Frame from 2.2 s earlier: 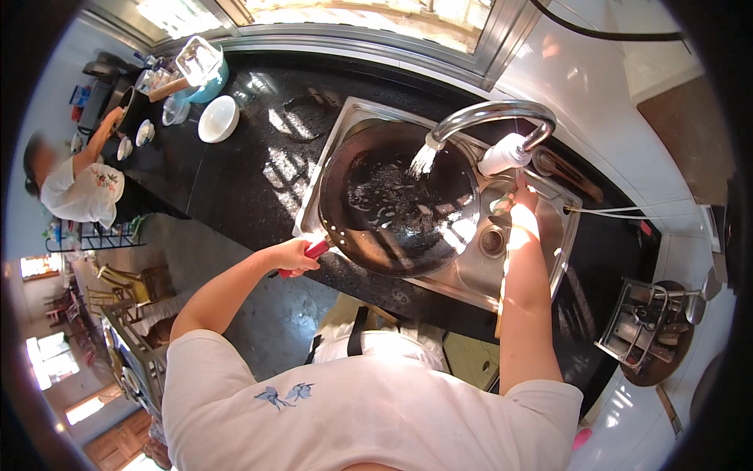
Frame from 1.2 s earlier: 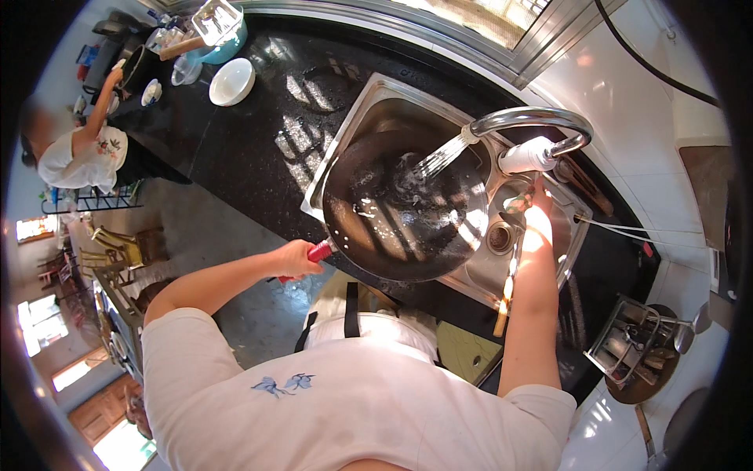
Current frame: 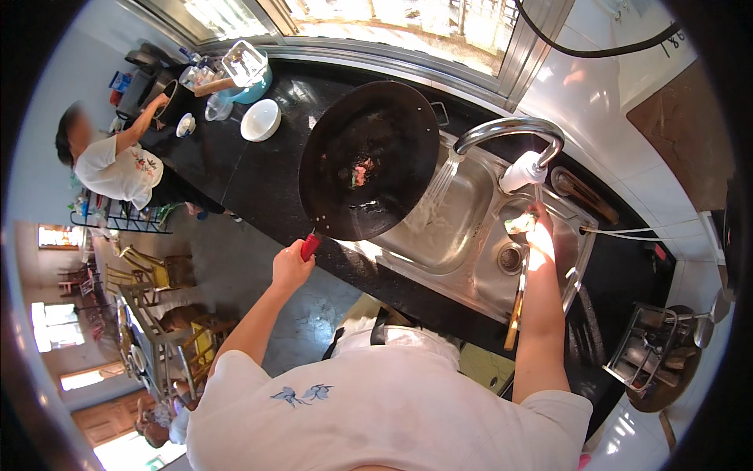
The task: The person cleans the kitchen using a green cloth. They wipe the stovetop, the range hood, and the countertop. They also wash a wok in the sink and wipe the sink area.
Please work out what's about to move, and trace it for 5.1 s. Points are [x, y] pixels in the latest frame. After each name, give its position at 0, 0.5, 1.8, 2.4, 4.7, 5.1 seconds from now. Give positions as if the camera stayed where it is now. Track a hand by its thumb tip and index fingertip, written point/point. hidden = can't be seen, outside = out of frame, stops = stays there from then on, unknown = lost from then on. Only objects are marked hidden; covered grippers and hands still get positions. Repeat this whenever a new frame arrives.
black wok with red handle: [368, 161] [389, 170] [377, 190] [398, 203] stops
green striped cloth: [518, 224] [526, 224] [476, 225] [442, 208] [387, 170] [431, 221]
left hand: [312, 255]/[305, 253] [321, 257]/[315, 253] [325, 277]/[317, 276] [333, 278]/[328, 275] stops
right hand: [537, 201]/[534, 203] [534, 212]/[536, 203] [492, 219]/[490, 214] [463, 199]/[466, 198] [384, 177]/[387, 171] [428, 220]/[431, 213]

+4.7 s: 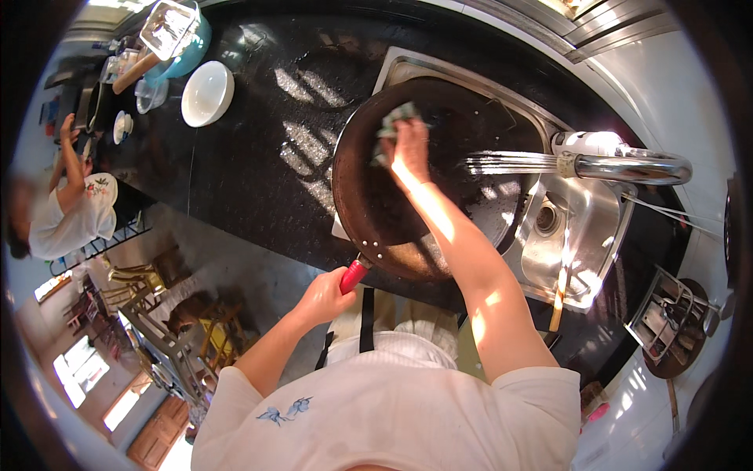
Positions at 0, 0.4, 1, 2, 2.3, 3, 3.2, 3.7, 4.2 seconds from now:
black wok with red handle: [428, 179] [430, 178] [433, 178] [422, 172] [414, 155] [402, 149] [410, 151] [401, 165] [397, 192]
green striped cloth: [398, 127] [457, 184] [440, 234] [469, 148] [467, 162] [565, 184] [560, 183] [577, 175] [526, 174]
left hand: [352, 292]/[346, 285] [356, 293]/[348, 286] [360, 291]/[352, 288] [368, 312]/[356, 300] [370, 324]/[356, 310] [383, 325]/[369, 320] [385, 332]/[371, 329] [384, 339]/[369, 335] [389, 355]/[373, 350]
right hand: [395, 138]/[399, 129] [455, 184]/[457, 174] [433, 232]/[428, 218] [473, 146]/[470, 146] [474, 150]/[465, 147] [571, 168]/[570, 166] [571, 154]/[560, 156] [595, 152]/[582, 153] [518, 166]/[526, 163]

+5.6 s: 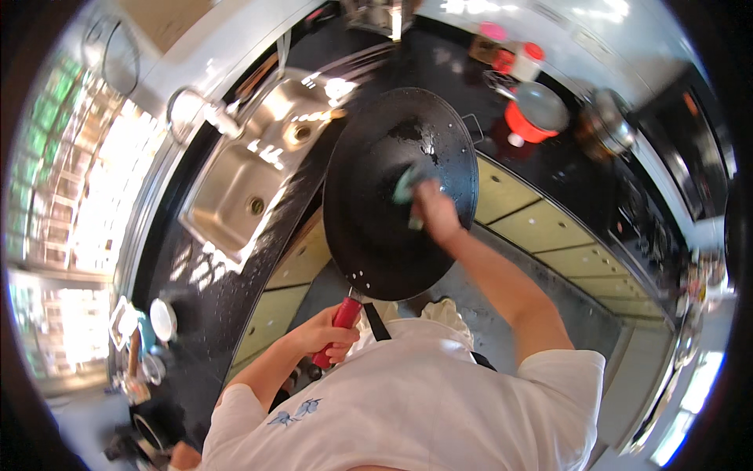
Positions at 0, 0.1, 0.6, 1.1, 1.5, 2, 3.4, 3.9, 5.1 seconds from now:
black wok with red handle: [400, 194] [465, 209] [629, 306] [654, 299] [676, 246] [692, 256] [681, 239] stops
green striped cloth: [411, 188] [482, 164] [627, 233] [611, 306] [624, 270] [678, 292] [632, 276] [585, 220] [660, 230]
steel steamer pot with lid: [605, 124] [605, 124] [605, 124] [605, 124] [605, 124] [605, 124] [605, 124] [605, 124] [661, 185]
left hand: [360, 340]/[350, 325] [388, 347]/[379, 330] [518, 378]/[516, 365] [588, 323]/[585, 314] [630, 258]/[626, 255] [661, 263]/[658, 261] [649, 243]/[641, 248] [573, 109]/[555, 112] [646, 161]/[639, 160]
right hand: [422, 207]/[421, 194] [476, 173]/[484, 162] [612, 251]/[621, 241] [610, 306]/[613, 296] [626, 275]/[625, 265] [676, 296]/[679, 294] [627, 282]/[630, 278] [594, 216]/[591, 213] [675, 213]/[665, 216]

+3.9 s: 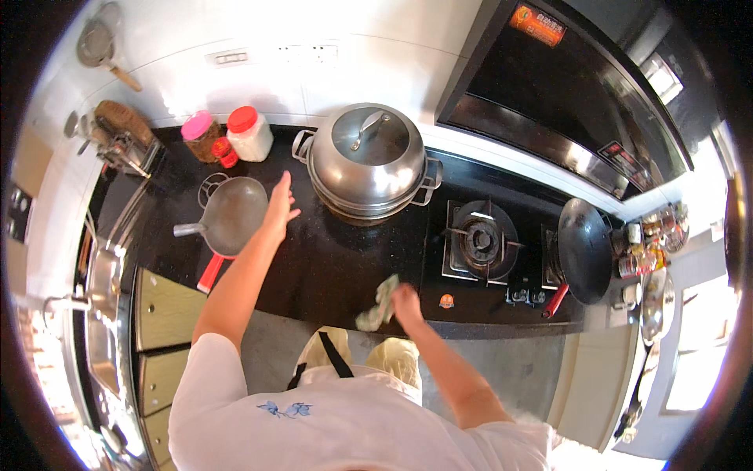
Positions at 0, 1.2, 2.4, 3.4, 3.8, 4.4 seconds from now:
green striped cloth: [379, 305] [533, 270] [391, 247] [307, 202] [295, 244] [302, 271]
steel steamer pot with lid: [367, 162] [505, 211] [503, 222] stops
red plastic colander with handle: [226, 241] [226, 241] [226, 241] [225, 241] [194, 230] [195, 197]
small gray metal pan: [234, 215] [234, 215] [234, 215] [206, 222] [173, 213] [193, 174]
left hand: [286, 180]/[283, 187] [448, 191]/[442, 189] [231, 280]/[213, 250] [201, 288]/[200, 288] [179, 277]/[178, 279] [183, 230]/[182, 232]
right hand: [394, 293]/[394, 287] [557, 233]/[541, 236] [383, 268]/[400, 248] [306, 226]/[315, 209] [307, 270]/[303, 253] [290, 285]/[316, 273]

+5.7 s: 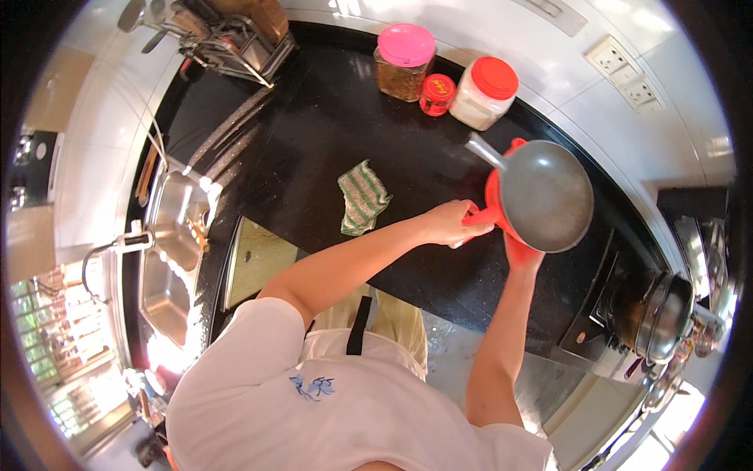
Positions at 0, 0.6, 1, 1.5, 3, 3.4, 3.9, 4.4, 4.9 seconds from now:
green striped cloth: [362, 198] [365, 201] [342, 167] [343, 57] [200, 89] [230, 140] [219, 214] [202, 269] [200, 327]
red plastic colander with handle: [508, 198] [537, 206] stops
small gray metal pan: [545, 195] [564, 202] [564, 202] [564, 202] [564, 202] [564, 202] [564, 202] [564, 202] hidden
metal ladle with wooden handle: [198, 233] [198, 233] [198, 233] [198, 233] [198, 233] [198, 233] [198, 233] [185, 266] [186, 260]
left hand: [480, 228]/[468, 217] [362, 177]/[363, 169] [315, 176]/[320, 152] [341, 73]/[346, 55] [208, 96]/[202, 85] [248, 154]/[237, 142] [237, 227]/[222, 219] [218, 278]/[204, 269] [211, 335]/[203, 329]
right hand: [550, 220]/[537, 200] [369, 236]/[394, 207] [353, 194]/[360, 170] [341, 80]/[353, 64] [204, 107]/[205, 88] [245, 169]/[239, 143] [242, 231]/[233, 210] [221, 280]/[211, 259] [216, 337]/[207, 318]

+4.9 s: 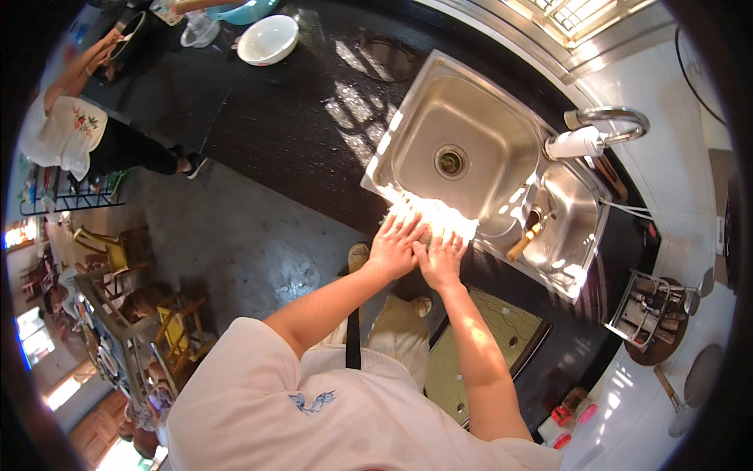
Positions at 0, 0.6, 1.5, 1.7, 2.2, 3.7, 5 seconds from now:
green striped cloth: [432, 219] [328, 129] [423, 38] [398, 75] [368, 181] [440, 44] [443, 192]
left hand: [422, 245]/[424, 218] [328, 161]/[311, 134] [408, 52]/[415, 33] [391, 100]/[397, 73] [359, 207]/[364, 184] [424, 61]/[432, 40] [452, 172]/[443, 195]
right hand: [414, 245]/[437, 222] [320, 173]/[320, 137] [402, 50]/[417, 39] [381, 105]/[400, 82] [364, 211]/[367, 193] [423, 56]/[451, 48] [444, 205]/[444, 185]

